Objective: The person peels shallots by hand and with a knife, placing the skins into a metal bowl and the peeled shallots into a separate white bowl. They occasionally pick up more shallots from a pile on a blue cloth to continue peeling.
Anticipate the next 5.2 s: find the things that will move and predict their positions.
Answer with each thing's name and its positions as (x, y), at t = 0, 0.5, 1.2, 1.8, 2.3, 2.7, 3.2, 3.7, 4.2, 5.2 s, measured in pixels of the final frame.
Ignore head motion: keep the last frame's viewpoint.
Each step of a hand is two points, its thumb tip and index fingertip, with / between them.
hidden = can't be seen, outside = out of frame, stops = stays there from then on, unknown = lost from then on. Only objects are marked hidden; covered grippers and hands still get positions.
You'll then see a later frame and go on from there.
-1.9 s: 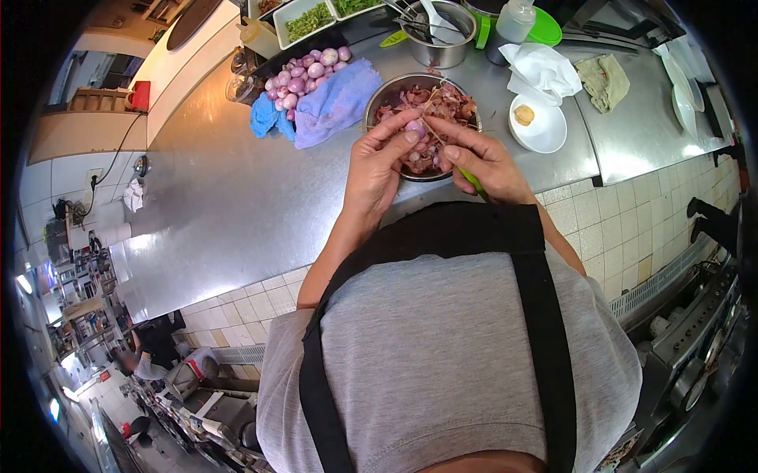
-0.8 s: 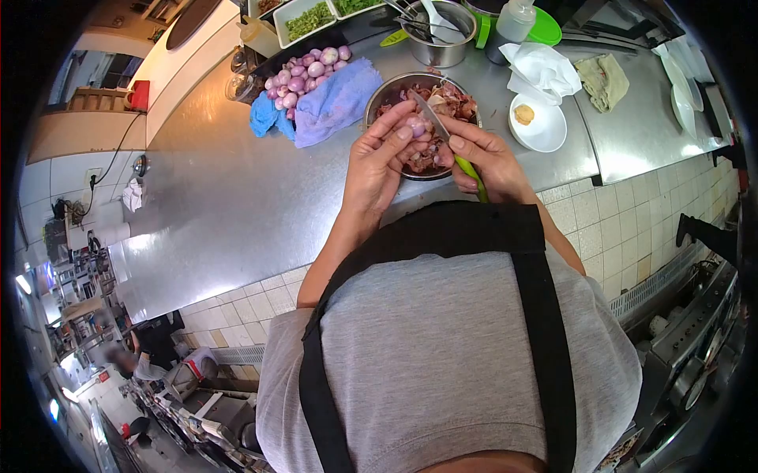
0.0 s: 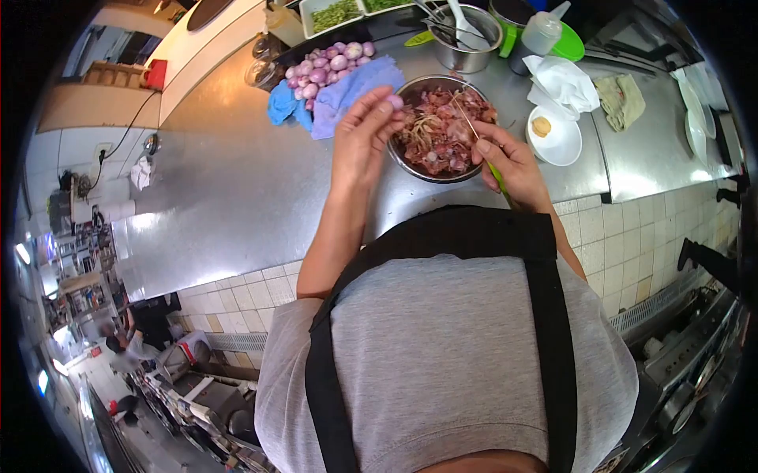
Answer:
green-handled paring knife: (482, 149) (497, 148) (500, 143) (491, 148) (491, 144) (492, 143) (492, 142) (536, 155) (482, 164) (562, 203)
metal bowl of shallot skins: (441, 128) (441, 128) (441, 128) (441, 128) (441, 128) (445, 131) (448, 135) (446, 135) (409, 137) (398, 135)
loose shallot skin scraps: hidden hidden hidden hidden hidden hidden hidden (506, 112) (506, 112) (516, 133)
left hand: (386, 106)/(389, 91) (373, 85)/(375, 75) (412, 126)/(425, 113) (436, 152)/(445, 110) (453, 147)/(450, 126) (464, 126)/(463, 130) (463, 118)/(474, 130) (440, 127)/(433, 128) (438, 83)/(431, 83) (493, 130)/(496, 127)
right hand: (482, 142)/(469, 124) (494, 141)/(483, 119) (497, 144)/(492, 119) (487, 149)/(479, 126) (490, 148)/(483, 125) (491, 148)/(485, 125) (493, 144)/(482, 121) (522, 147)/(523, 126) (469, 168)/(461, 148) (554, 199)/(548, 181)

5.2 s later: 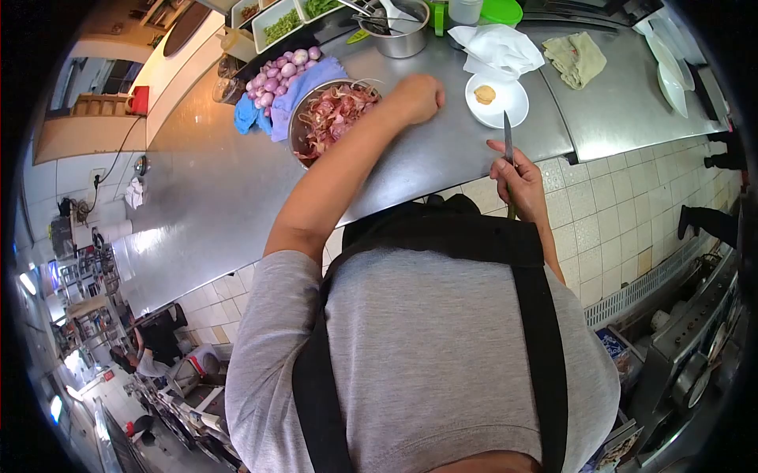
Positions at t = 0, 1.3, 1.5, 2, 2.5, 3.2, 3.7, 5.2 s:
green-handled paring knife: (509, 163) (459, 155) (388, 160) (370, 106) (373, 124) (352, 136) (331, 147) (331, 144)
metal bowl of shallot skins: (338, 123) (338, 123) (337, 129) (330, 131) (332, 130) (321, 131) stops
left hand: (432, 105)/(436, 102) (319, 141)/(316, 133) (319, 149)/(316, 137) (310, 151)/(311, 143) (324, 165)/(326, 155) (315, 137)/(313, 119) (308, 138)/(308, 124) (307, 135)/(321, 124)
right hand: (499, 160)/(492, 144) (445, 157)/(437, 142) (371, 169)/(359, 155) (349, 111)/(339, 103) (354, 131)/(343, 120) (339, 143)/(332, 111) (326, 151)/(318, 123) (330, 149)/(322, 134)

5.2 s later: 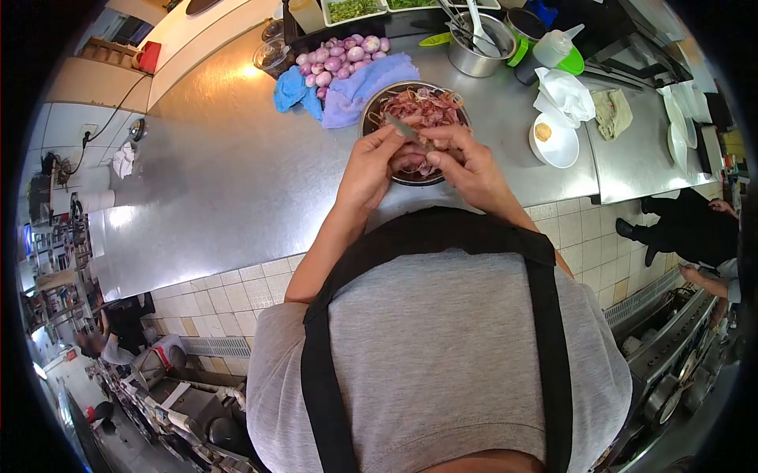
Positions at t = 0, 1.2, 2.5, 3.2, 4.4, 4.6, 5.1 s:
green-handled paring knife: (435, 150) (425, 152) (454, 145) (438, 152) (440, 151) (447, 144) (435, 154)
left hand: (406, 133)/(417, 124) (390, 131)/(399, 121) (389, 131)/(401, 117) (406, 139)/(407, 126) stops
right hand: (433, 154)/(425, 136) (427, 159)/(416, 125) (448, 135)/(435, 112) (436, 144)/(424, 128) (437, 150)/(420, 129) (447, 138)/(433, 116) (431, 157)/(416, 128)

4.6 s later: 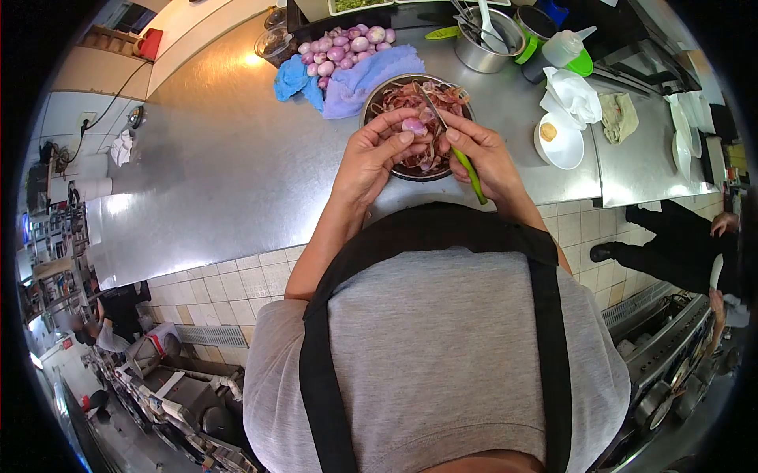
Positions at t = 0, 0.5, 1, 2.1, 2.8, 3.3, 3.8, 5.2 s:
green-handled paring knife: (451, 140) (438, 149) (441, 151) (442, 152) (438, 154) (448, 150) (446, 147) (436, 150)
right hand: (451, 134)/(437, 110) (434, 152)/(420, 122) (438, 147)/(424, 121) (440, 149)/(424, 123) (435, 156)/(423, 128) (453, 134)/(434, 127) (445, 141)/(431, 120) (434, 148)/(426, 121)

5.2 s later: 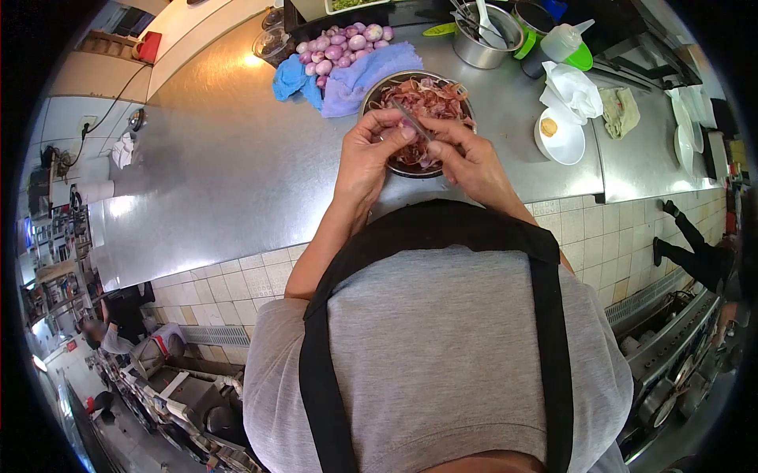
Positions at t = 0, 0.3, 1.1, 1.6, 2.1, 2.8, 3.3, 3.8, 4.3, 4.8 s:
green-handled paring knife: (435, 147) (442, 148) (440, 152) (444, 148) (446, 143) (444, 145) (443, 146) (444, 146) (464, 122) (432, 151)
left hand: (407, 131)/(405, 117) (404, 129)/(404, 111) (410, 133)/(405, 115) (413, 134)/(406, 115) (405, 130)/(407, 105) (404, 130)/(406, 107) (410, 131)/(408, 110) (403, 127)/(407, 108) (391, 122)/(397, 103) (409, 140)/(392, 105)
right hand: (432, 145)/(424, 117) (439, 145)/(424, 126) (436, 148)/(424, 126) (442, 141)/(428, 126) (449, 137)/(431, 118) (449, 137)/(429, 119) (448, 137)/(429, 126) (445, 138)/(428, 130) (466, 118)/(455, 102) (431, 148)/(415, 123)

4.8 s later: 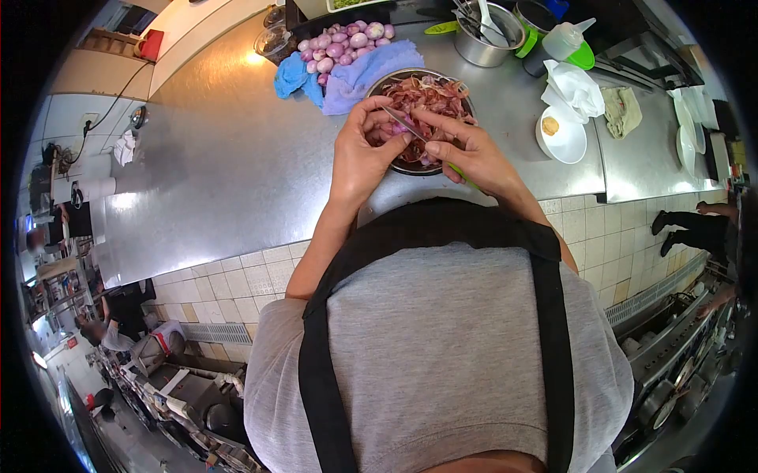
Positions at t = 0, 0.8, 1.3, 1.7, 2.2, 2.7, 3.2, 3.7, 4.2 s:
green-handled paring knife: (432, 148) (440, 144) (451, 132) (456, 138) (469, 140) (469, 141) (456, 153) (449, 150) (461, 147)
small purple shallot: (396, 125) (399, 120) (357, 91) hidden hidden hidden hidden hidden hidden
left hand: (409, 137)/(392, 103) (395, 127)/(393, 104) (368, 101)/(352, 82) (352, 49)/(346, 33) (404, 123)/(417, 115) (420, 146)/(424, 127) (422, 137)/(418, 118) (430, 141)/(427, 127) (400, 124)/(401, 113)
right hand: (431, 145)/(415, 120) (437, 139)/(420, 116) (452, 128)/(440, 110) (455, 133)/(442, 114) (466, 132)/(456, 118) (468, 135)/(458, 119) (452, 152)/(442, 124) (444, 150)/(434, 121) (459, 147)/(444, 123)

